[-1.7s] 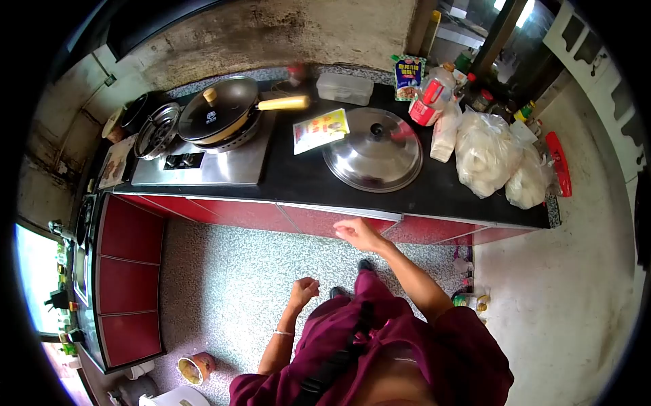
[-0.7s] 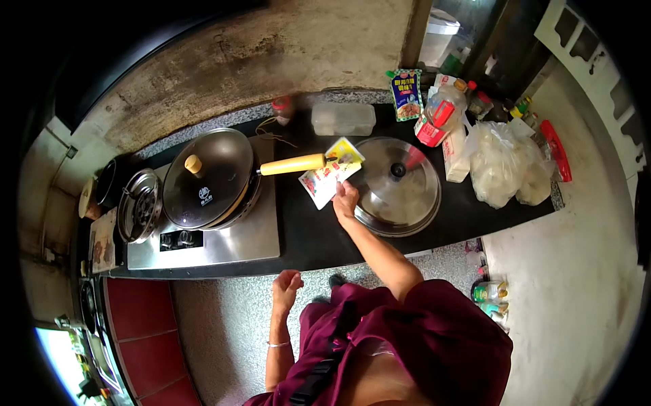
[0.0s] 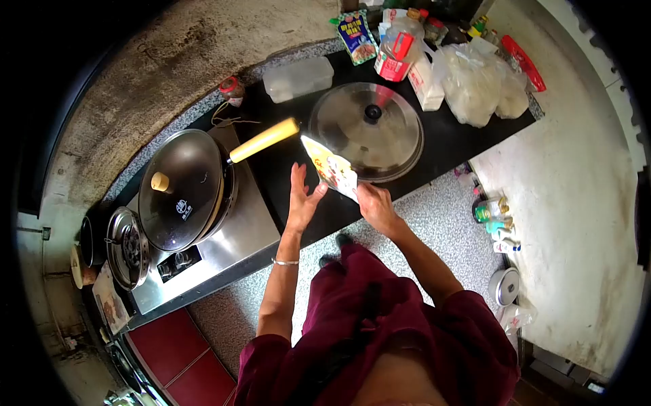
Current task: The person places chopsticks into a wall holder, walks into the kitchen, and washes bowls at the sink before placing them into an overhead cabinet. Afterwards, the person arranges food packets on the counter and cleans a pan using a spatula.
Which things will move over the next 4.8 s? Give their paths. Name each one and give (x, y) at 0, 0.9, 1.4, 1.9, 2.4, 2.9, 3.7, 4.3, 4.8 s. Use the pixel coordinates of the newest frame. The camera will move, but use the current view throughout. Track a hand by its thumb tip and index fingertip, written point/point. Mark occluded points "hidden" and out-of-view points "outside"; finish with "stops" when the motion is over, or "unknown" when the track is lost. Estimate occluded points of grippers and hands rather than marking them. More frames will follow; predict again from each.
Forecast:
yellow and white seasoning packet: (331, 167) (377, 173) (393, 80) (346, 33) (360, 36) (356, 44) (351, 32) stops
clear oil bottle with red label: (399, 49) (399, 49) (399, 49) (399, 49) (399, 49) (399, 45) (383, 39) stops
left hand: (325, 185)/(295, 165) (347, 182)/(342, 175) (360, 92)/(363, 88) (329, 38)/(331, 36) (355, 39)/(350, 38) (349, 49)/(341, 48) (357, 56)/(339, 51) (445, 100)/(426, 63) (441, 99)/(421, 69)
right hand: (358, 191)/(357, 188) (395, 184)/(390, 181) (413, 92)/(419, 93) (439, 115)/(437, 109) (451, 123)/(448, 116) (402, 63)/(418, 52) (393, 66)/(403, 60) (485, 113)/(497, 107) (481, 108)/(501, 97)

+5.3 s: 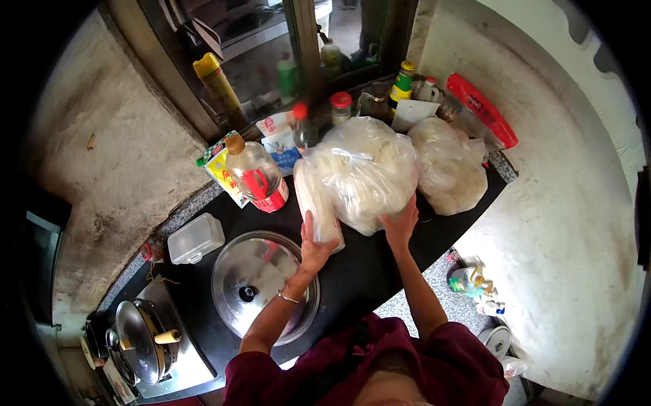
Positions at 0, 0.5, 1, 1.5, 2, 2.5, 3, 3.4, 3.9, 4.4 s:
large steel lid with black knob: (263, 287) (263, 287) (263, 287) (263, 287) (263, 287) (263, 287) (263, 287) (263, 287) (259, 301) (239, 358)
left hand: (336, 243)/(307, 213) (335, 244)/(308, 213) (329, 258)/(295, 228) (340, 251)/(310, 228) (346, 271)/(310, 261) (354, 334)/(327, 323) (356, 404)/(338, 400) outside outside outside
right hand: (381, 216)/(414, 193) (384, 208)/(416, 181) (443, 216)/(470, 212) (444, 193)/(450, 186) (431, 224)/(433, 219) (438, 261)/(436, 256) (425, 318)/(418, 309) (328, 355)/(321, 349) (250, 300)/(242, 288) (233, 359)/(227, 354)

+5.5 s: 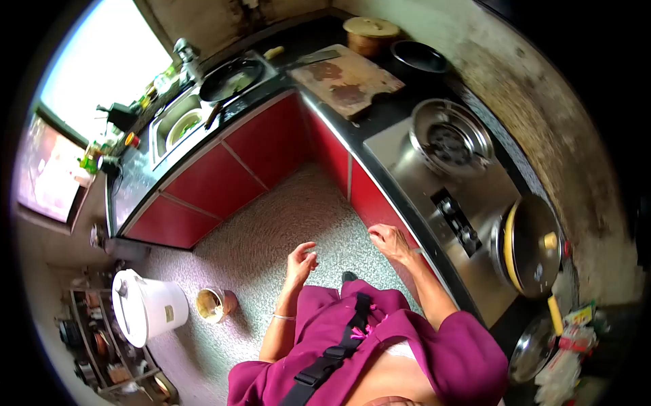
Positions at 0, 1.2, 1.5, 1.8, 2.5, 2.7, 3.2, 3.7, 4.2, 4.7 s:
metal spatula: (237, 90) (237, 90) (233, 85) (236, 77) (234, 81) (232, 80) (230, 78) (223, 87) (217, 91) (211, 91)
yellowish scrubbing sponge: (274, 52) (274, 52) (274, 52) (274, 52) (274, 52) (274, 52) (274, 52) (269, 55) (221, 94) (225, 75)
left hand: (315, 253)/(315, 243) (201, 132)/(200, 132) (200, 120)/(198, 120) (210, 92)/(212, 93) (233, 83)/(240, 84) (233, 79)/(239, 78) (231, 72)/(234, 74) (221, 87)/(221, 88) (215, 90)/(217, 90) (208, 92)/(209, 91)
right hand: (373, 235)/(371, 230) (234, 96)/(240, 90) (228, 85)/(230, 88) (233, 75)/(234, 76) (230, 73)/(230, 76) (229, 83)/(232, 82) (237, 64)/(238, 69) (271, 56)/(267, 53) (224, 94)/(223, 95) (227, 75)/(227, 75)

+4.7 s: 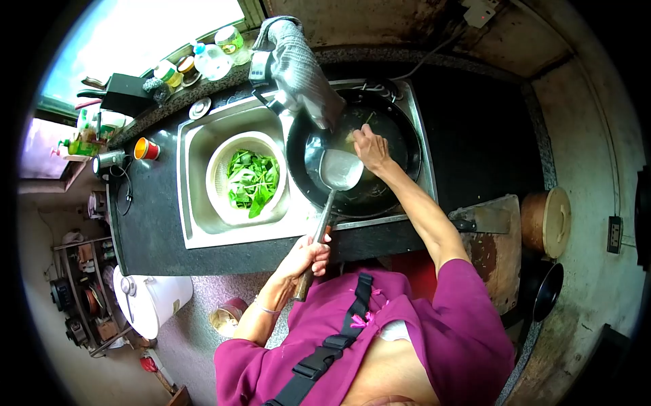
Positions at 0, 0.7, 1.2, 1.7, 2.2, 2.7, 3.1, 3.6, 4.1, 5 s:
metal spatula: (327, 213) (324, 213) (323, 217) (331, 210) (317, 202) (316, 208) (322, 211) (306, 213) (297, 223) (297, 220)
yellowish scrubbing sponge: (353, 137) (334, 164) (374, 161) (332, 165) (392, 136) (364, 152) (352, 151) (350, 158) (310, 179) (318, 182)
left hand: (328, 247)/(330, 241) (322, 253)/(324, 243) (323, 248)/(325, 240) (329, 248)/(327, 228) (308, 239)/(301, 222) (295, 247)/(291, 232) (293, 248)/(291, 234) (291, 247)/(278, 244) (281, 251)/(270, 257) (279, 247)/(268, 253)
right hand: (357, 140)/(357, 139) (341, 169)/(339, 168) (380, 157)/(375, 154) (339, 168)/(334, 165) (393, 139)/(395, 128) (369, 152)/(367, 150) (357, 151)/(351, 148) (349, 170)/(349, 163) (317, 180)/(314, 177) (323, 184)/(319, 183)

